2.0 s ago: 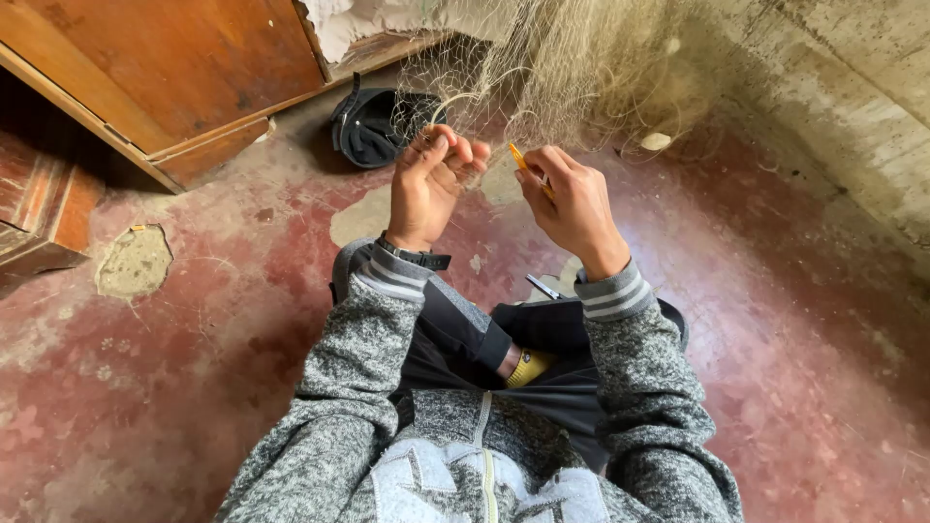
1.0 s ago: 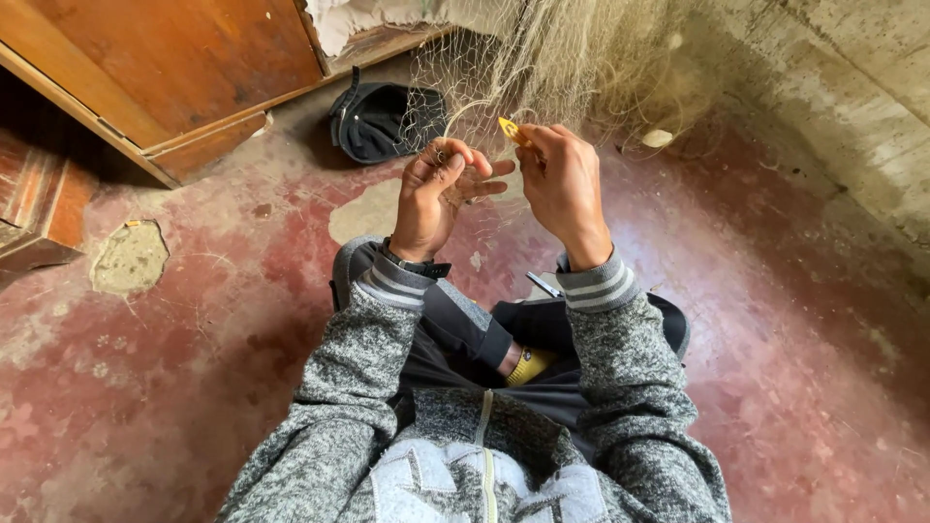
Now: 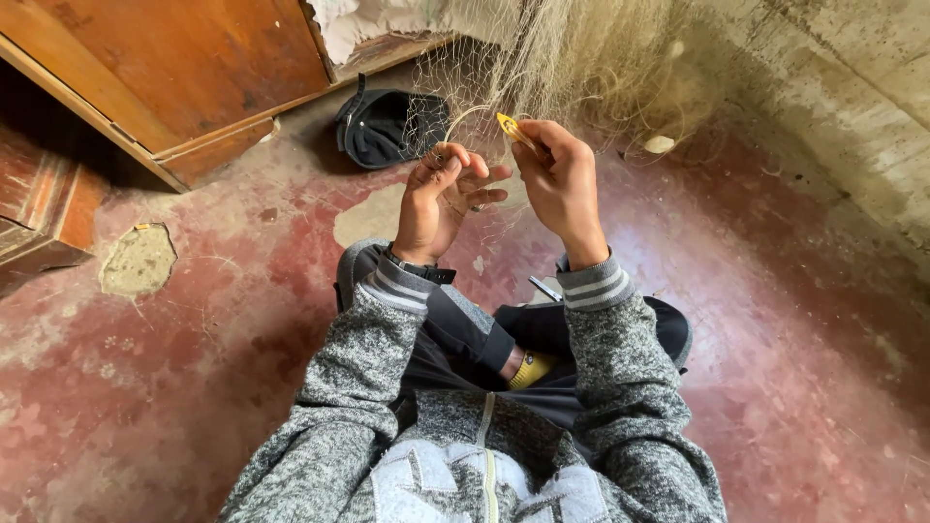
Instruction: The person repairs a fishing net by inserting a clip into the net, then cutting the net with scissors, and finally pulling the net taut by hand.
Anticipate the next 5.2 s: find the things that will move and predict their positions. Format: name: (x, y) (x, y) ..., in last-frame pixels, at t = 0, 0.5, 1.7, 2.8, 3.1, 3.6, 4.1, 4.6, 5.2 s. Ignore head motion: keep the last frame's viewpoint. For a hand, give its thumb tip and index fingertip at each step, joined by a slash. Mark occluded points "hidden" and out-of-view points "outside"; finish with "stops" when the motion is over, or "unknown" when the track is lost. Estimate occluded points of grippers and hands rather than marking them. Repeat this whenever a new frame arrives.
yellow netting needle: (514, 132) (506, 128) (432, 285) (528, 164) (535, 156) (576, 171) (622, 162) (537, 149) (536, 150)
pale mesh fishing net: (530, 76) (535, 76) (542, 86) (556, 82) (554, 80) (549, 82) (541, 79) (537, 74) (530, 75)
left hand: (456, 159)/(464, 165) (475, 171)/(483, 174) (486, 158)/(494, 162) (503, 171)/(510, 176) (500, 171)/(507, 174) (488, 163)/(495, 166) (479, 142)/(486, 139) stops
right hand: (519, 148)/(514, 133) (513, 130)/(524, 109) (446, 287)/(426, 281) (539, 172)/(531, 159) (543, 160)/(539, 144) (567, 168)/(566, 154) (608, 174)/(607, 167) (498, 144)/(499, 144) (496, 147)/(498, 143)

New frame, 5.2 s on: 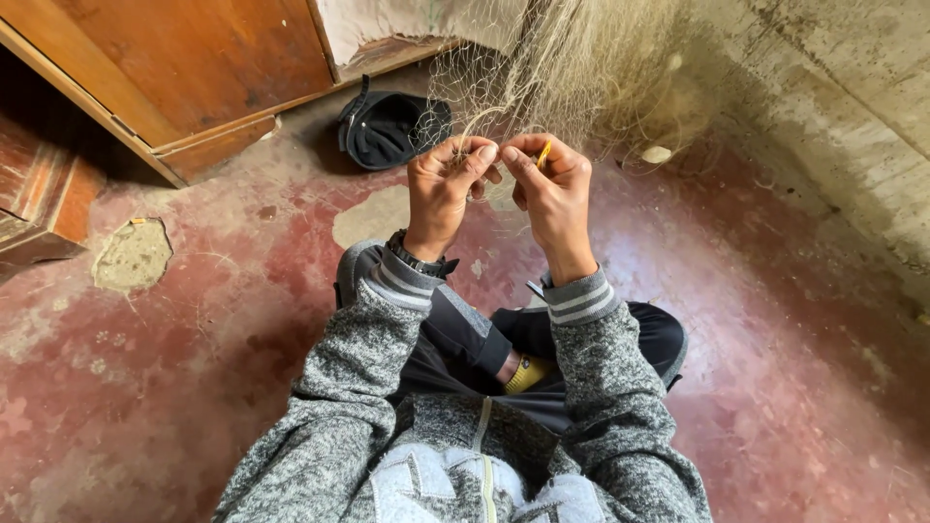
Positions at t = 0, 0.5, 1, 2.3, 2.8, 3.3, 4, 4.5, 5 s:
yellow netting needle: (543, 154) (559, 147) (565, 137) (559, 143) (566, 153) (590, 180) (627, 231) (601, 274) (566, 135)
pale mesh fishing net: (541, 80) (540, 79) (544, 68) (546, 68) (547, 69) (554, 74) (563, 86) (561, 81) (546, 72)
left hand: (490, 150)/(494, 147) (470, 133)/(459, 121) (493, 123)/(500, 120) (502, 119)/(505, 125) (500, 123)/(500, 127) (502, 125)/(502, 126) (512, 130)/(514, 132) (509, 134)/(512, 135) (500, 133)/(500, 132)
right hand: (505, 150)/(506, 146) (523, 136)/(523, 140) (533, 124)/(532, 129) (528, 129)/(529, 134) (536, 134)/(539, 120) (548, 180)/(539, 177) (580, 215)/(572, 211) (547, 254)/(540, 249) (529, 123)/(521, 124)

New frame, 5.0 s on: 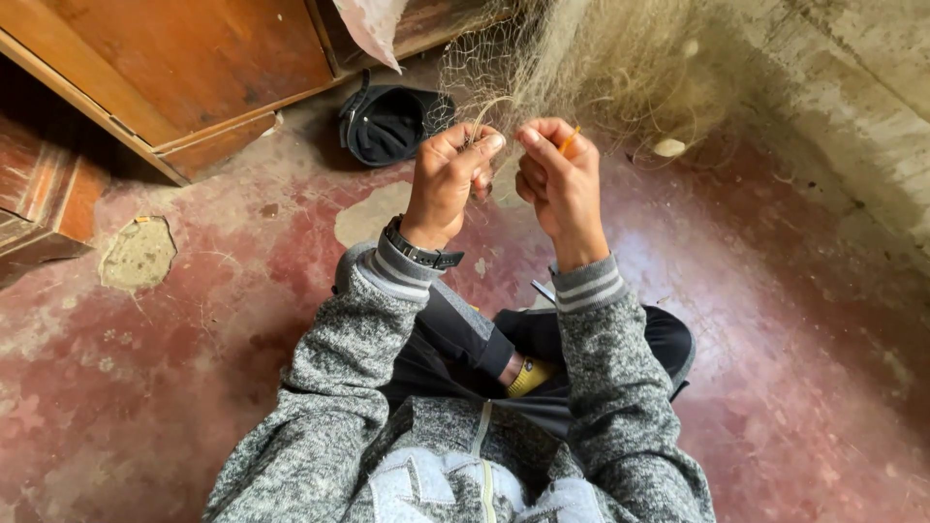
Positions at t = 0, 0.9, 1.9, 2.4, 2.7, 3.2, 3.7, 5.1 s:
yellow netting needle: (568, 142) (577, 152) (636, 204) (657, 157) (564, 117) (532, 123) (513, 130) (499, 111)
pale mesh fishing net: (546, 76) (556, 81) (560, 85) (530, 88) (537, 82) (531, 70) (531, 74) (530, 56)
left hand: (497, 140)/(498, 138) (486, 134)/(483, 120) (480, 144)/(489, 135) (472, 127)/(477, 133) (469, 120)/(474, 124) (458, 111)/(472, 131) (468, 115)/(476, 136) (462, 98)/(476, 117)
right hand: (528, 130)/(520, 130) (542, 134)/(536, 141) (568, 189)/(558, 178) (633, 125)/(593, 83) (576, 110)/(549, 141) (542, 131)/(525, 125) (526, 131)/(521, 129) (509, 115)/(510, 106)

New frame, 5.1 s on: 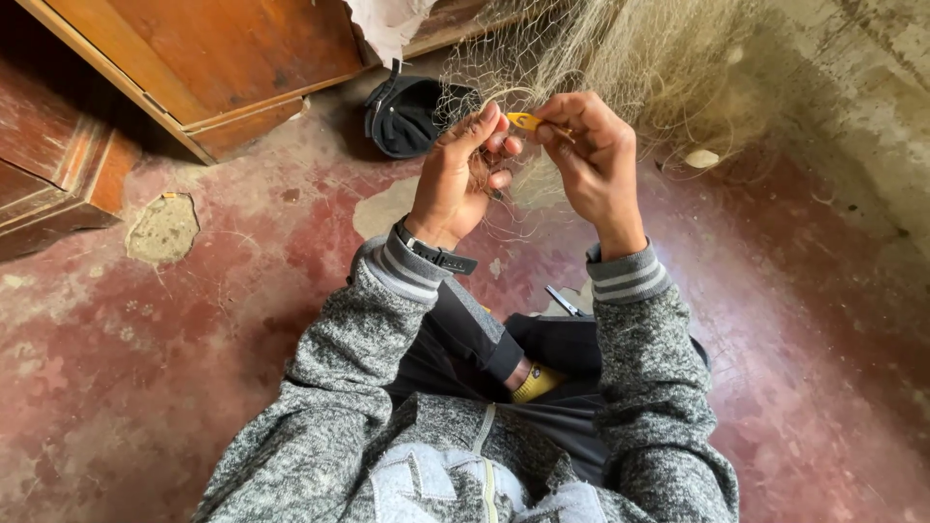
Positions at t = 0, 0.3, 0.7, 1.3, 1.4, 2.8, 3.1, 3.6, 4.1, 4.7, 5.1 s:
yellow netting needle: (529, 122) (535, 125) (536, 130) (580, 109) (635, 102) (540, 140) (539, 136) (529, 149) (732, 234) (610, 267) (592, 316)
pale mesh fishing net: (567, 67) (568, 66) (571, 65) (577, 67) (572, 67) (575, 70) (574, 70) (574, 69) (588, 83) (592, 91) (616, 91)
left hand: (492, 106)/(505, 126) (491, 105)/(504, 121) (491, 106)/(501, 122) (507, 115)/(510, 131) (503, 113)/(503, 135) (501, 116)/(511, 129) (502, 123)/(509, 135) (508, 118)/(514, 129) (506, 114)/(507, 134) (534, 101)/(540, 102) (569, 107)/(563, 116)
right hand: (539, 126)/(541, 118) (545, 128)/(550, 117) (547, 134)/(552, 120) (588, 113)/(589, 100) (664, 92)/(671, 82) (541, 142)/(536, 136) (543, 146)/(551, 134) (533, 149)/(531, 142) (772, 228)/(770, 219) (592, 262)/(583, 259) (579, 307)/(561, 292)

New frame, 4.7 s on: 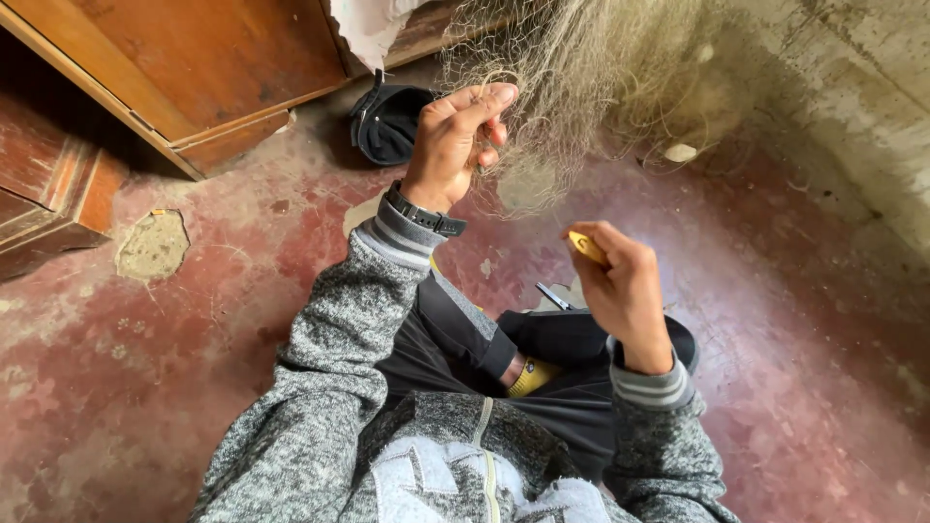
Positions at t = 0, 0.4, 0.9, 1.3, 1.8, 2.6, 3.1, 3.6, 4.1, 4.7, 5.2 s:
yellow netting needle: (589, 248) (574, 295) (563, 301) (576, 278) (547, 188) (532, 243) (516, 252) (575, 237) (519, 197) (514, 197) (511, 185)
pale mesh fishing net: (561, 81) (584, 81) (579, 82) (568, 72) (565, 75) (564, 89) (565, 87) (557, 93) (554, 97) stops
left hand: (507, 93)/(513, 95) (541, 98)/(536, 107) (510, 101)/(520, 103) (466, 121)/(483, 128) (447, 147)/(465, 157) (419, 150)/(433, 159) (432, 156)/(445, 177) (435, 168)/(446, 190) (435, 176)/(441, 208) (435, 182)/(438, 216) (450, 195)/(450, 227)
right hand: (572, 245)/(563, 243) (561, 287)/(543, 273) (552, 294)/(528, 283) (560, 267)/(546, 258) (527, 179)/(526, 145) (516, 237)/(511, 217) (502, 245)/(494, 225) (568, 250)/(574, 225) (527, 208)/(513, 196) (518, 211)/(510, 205) (516, 199)/(513, 193)

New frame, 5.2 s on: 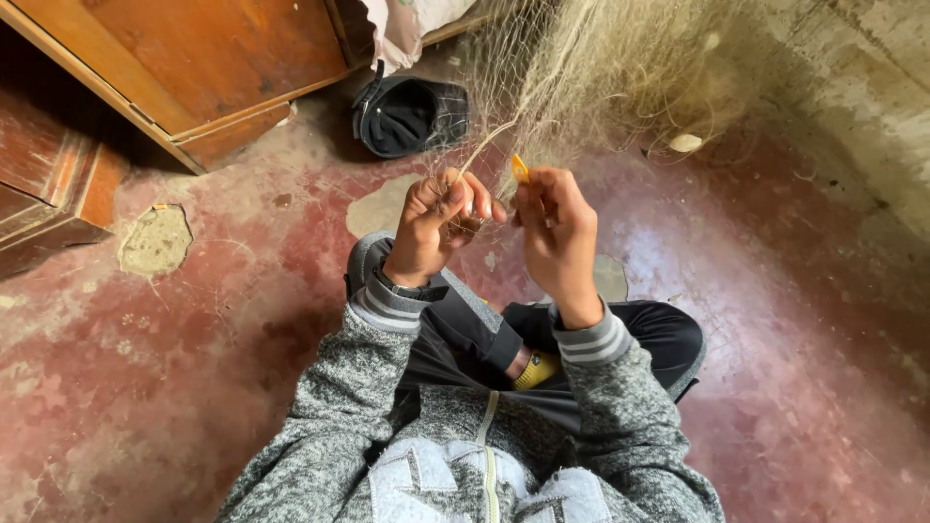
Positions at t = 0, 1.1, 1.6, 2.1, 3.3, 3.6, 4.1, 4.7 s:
yellow netting needle: (522, 173) (744, 235) (491, 36) (539, 86) (484, 152) (488, 159) (460, 135) (470, 146)
pale mesh fishing net: (561, 84) (543, 76) (456, 105) (515, 91) (534, 70) stops
left hand: (460, 183)/(460, 216) (469, 181)/(473, 155) (475, 166)/(482, 146) (455, 146)/(457, 160) (459, 145)/(467, 154) (472, 157)/(475, 162) (469, 147)/(474, 157) (463, 153)/(468, 155)
right hand: (527, 188)/(523, 182) (768, 247)/(757, 221) (515, 64)/(489, 34) (578, 106)/(526, 77) (493, 159)/(490, 149) (516, 140)/(499, 119) (469, 146)/(457, 133) (470, 159)/(468, 129)

